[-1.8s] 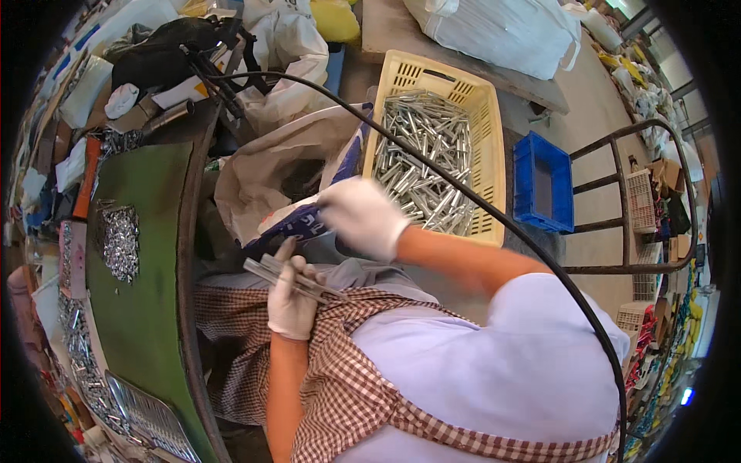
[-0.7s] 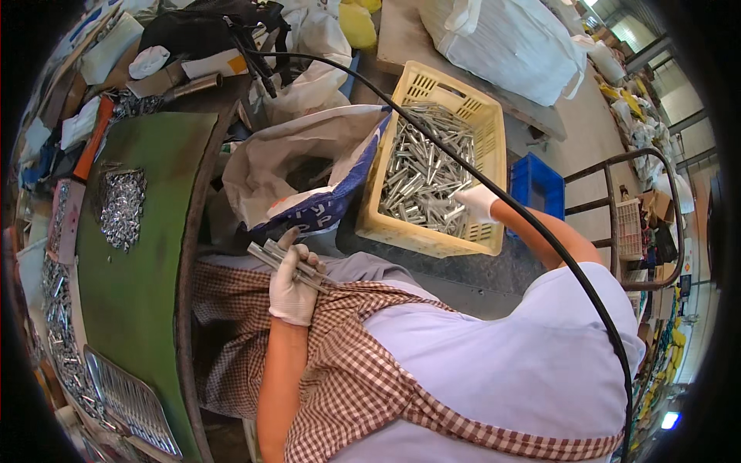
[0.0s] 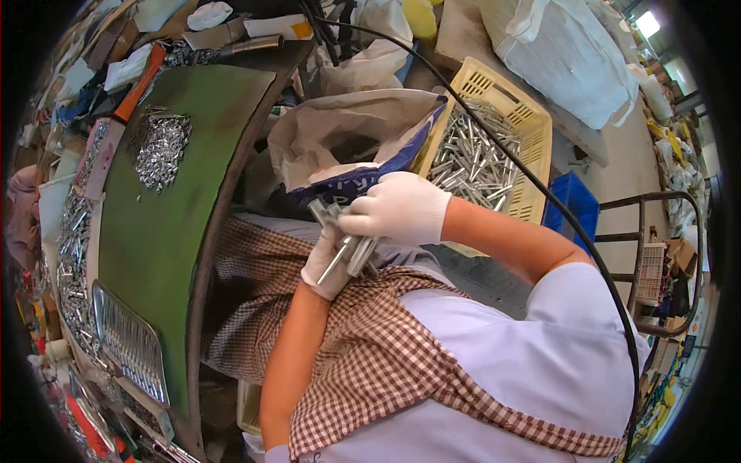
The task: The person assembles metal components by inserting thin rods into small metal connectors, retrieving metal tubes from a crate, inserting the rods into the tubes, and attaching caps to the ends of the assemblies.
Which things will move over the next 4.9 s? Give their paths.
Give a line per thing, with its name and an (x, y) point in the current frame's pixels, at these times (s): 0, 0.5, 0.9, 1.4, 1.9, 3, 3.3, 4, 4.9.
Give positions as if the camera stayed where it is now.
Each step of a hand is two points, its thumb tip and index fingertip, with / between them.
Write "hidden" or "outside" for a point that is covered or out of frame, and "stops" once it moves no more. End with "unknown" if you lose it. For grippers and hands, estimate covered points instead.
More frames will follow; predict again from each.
bundle of metal tubes: (344, 237) (328, 231) (320, 244) (329, 236) (324, 238) (326, 246) (331, 243) (289, 279) (146, 237)
left hand: (317, 220)/(348, 206) (316, 235)/(316, 202) (301, 230)/(309, 208) (310, 224)/(314, 209) (311, 224)/(318, 216) (289, 249)/(312, 212) (293, 243)/(317, 212) (277, 272)/(284, 245) (169, 231)/(148, 240)
right hand: (381, 227)/(355, 219) (365, 235)/(349, 200) (432, 165)/(433, 161) (454, 173)/(452, 168) (477, 194)/(476, 183) (421, 156)/(412, 150) (372, 207)/(362, 185) (266, 263)/(253, 251) (142, 256)/(113, 252)

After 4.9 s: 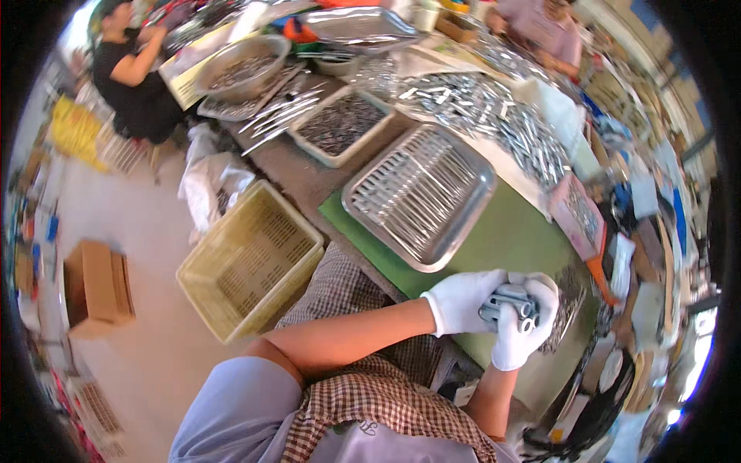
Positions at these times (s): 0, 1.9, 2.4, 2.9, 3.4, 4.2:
bundle of metal tubes: (511, 308) (395, 272) (389, 278) (392, 283) (391, 284) (376, 266)
thin rod with metal connector: hidden (454, 141) (416, 197) (416, 212) (401, 213) hidden
left hand: (498, 317)/(502, 286) (388, 265)/(381, 237) (381, 249)/(383, 248) (389, 285)/(393, 248) (390, 282)/(396, 248) (353, 227)/(378, 227)
right hand: (503, 306)/(526, 287) (454, 144)/(463, 96) (414, 215)/(415, 156) (415, 233)/(401, 177) (409, 229)/(391, 180) (419, 170)/(423, 152)

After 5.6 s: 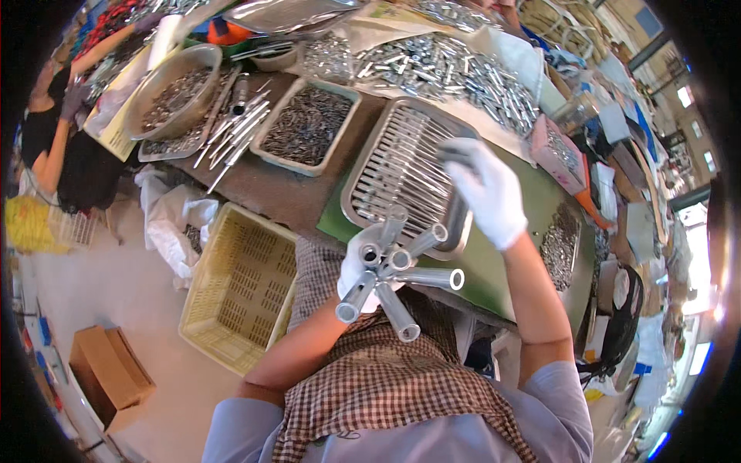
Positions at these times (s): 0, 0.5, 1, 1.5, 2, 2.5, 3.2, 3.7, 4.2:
bundle of metal tubes: (390, 269) (389, 258) (393, 250) (390, 259) (406, 270) (404, 259) (398, 261) (399, 265) (411, 265)
thin rod with metal connector: hidden (412, 155) (483, 134) (431, 219) hidden hidden hidden hidden hidden
thin rod with metal connector: hidden hidden hidden hidden hidden (411, 163) (438, 199) (420, 214) (425, 235)
left hand: (371, 228)/(384, 236) (355, 226)/(384, 228) (387, 256)/(378, 221) (363, 224)/(393, 217) (404, 250)/(408, 237) (395, 257)/(386, 227) (403, 253)/(387, 213) (398, 248)/(390, 219) (413, 270)/(399, 226)
right hand: (451, 171)/(445, 148) (409, 168)/(405, 139) (487, 138)/(469, 97) (428, 242)/(420, 204) (449, 252)/(435, 206) (406, 177)/(401, 148) (433, 223)/(414, 169) (418, 239)/(404, 207) (429, 239)/(405, 203)

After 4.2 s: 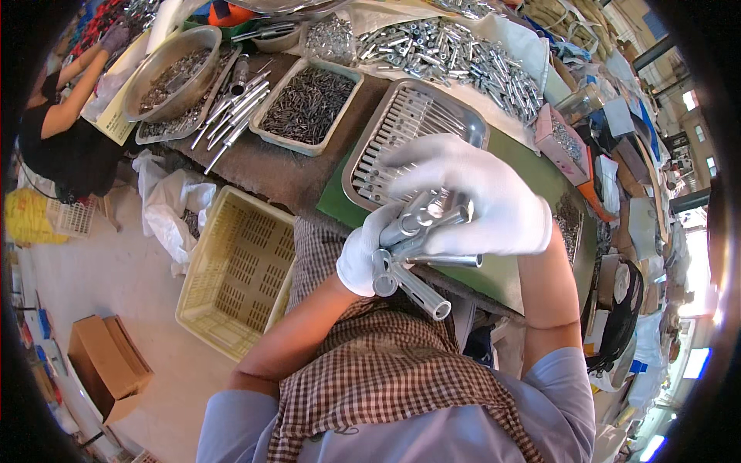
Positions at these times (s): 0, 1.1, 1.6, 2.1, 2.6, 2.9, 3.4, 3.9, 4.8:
bundle of metal tubes: (410, 248) (401, 229) (384, 230) (413, 242) (387, 230) (380, 225) (371, 215) (361, 215) (361, 216)
thin rod with metal connector: hidden (510, 104) (365, 233) hidden hidden hidden hidden hidden hidden
thin rod with metal connector: hidden hidden hidden hidden (399, 152) (402, 144) (518, 176) (463, 193) hidden
left hand: (411, 253)/(398, 207) (383, 213)/(397, 198) (418, 230)/(424, 196) (397, 228)/(392, 200) (385, 233)/(384, 212) (388, 218)/(389, 203) (395, 218)/(387, 204) (391, 223)/(380, 200) (394, 220)/(371, 195)
right hand: (430, 218)/(405, 179) (518, 113)/(489, 58) (389, 241)/(369, 219) (435, 212)/(420, 184) (393, 168)/(393, 141) (396, 160)/(394, 141) (511, 191)/(512, 145) (453, 214)/(453, 177) (394, 172)/(388, 148)

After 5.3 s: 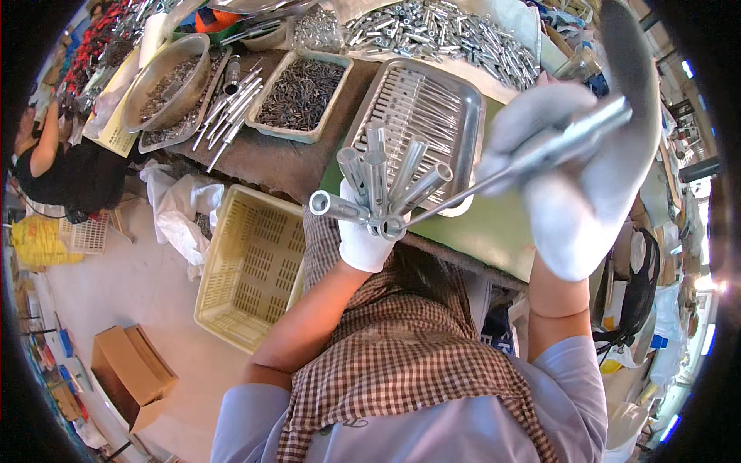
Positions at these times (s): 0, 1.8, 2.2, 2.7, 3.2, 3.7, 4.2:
bundle of metal tubes: (379, 194) (528, 219) (542, 191) (520, 128) (515, 128) (506, 119) (515, 127)
left hand: (399, 203)/(385, 183) (533, 216)/(533, 187) (527, 197)/(548, 167) (520, 150)/(523, 106) (527, 152)/(526, 103) (526, 163)/(531, 155) (434, 212)/(452, 194)
right hand: (519, 170)/(577, 8) (520, 220)/(552, 179) (554, 251)/(590, 228) (540, 266)/(554, 254) (538, 265)/(548, 256) (530, 294)/(539, 287) (457, 286)/(470, 282)

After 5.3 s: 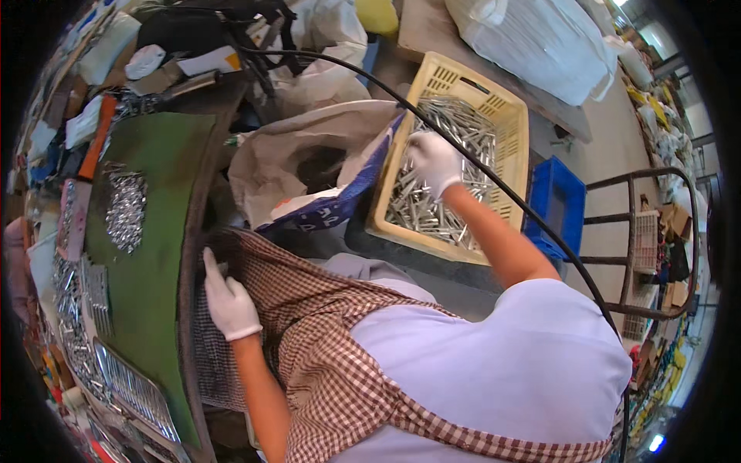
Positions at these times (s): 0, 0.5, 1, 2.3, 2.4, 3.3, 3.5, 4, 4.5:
bundle of metal tubes: hidden hidden (273, 251) (294, 236) (302, 258) (317, 255) (318, 259) (303, 264) (311, 266)
left hand: (227, 279)/(206, 249) (310, 255)/(313, 220) (296, 248)/(299, 239) (310, 239)/(309, 218) (298, 245)/(297, 231) (316, 245)/(321, 227) (313, 252)/(312, 231) (292, 257)/(295, 230) (295, 258)/(297, 228)
right hand: (408, 151)/(411, 143) (457, 168)/(459, 165) (454, 165)/(466, 152) (326, 263)/(314, 243) (356, 207)/(356, 202) (341, 214)/(337, 202) (296, 209)/(282, 178) (404, 176)/(403, 173) (421, 184)/(416, 174)

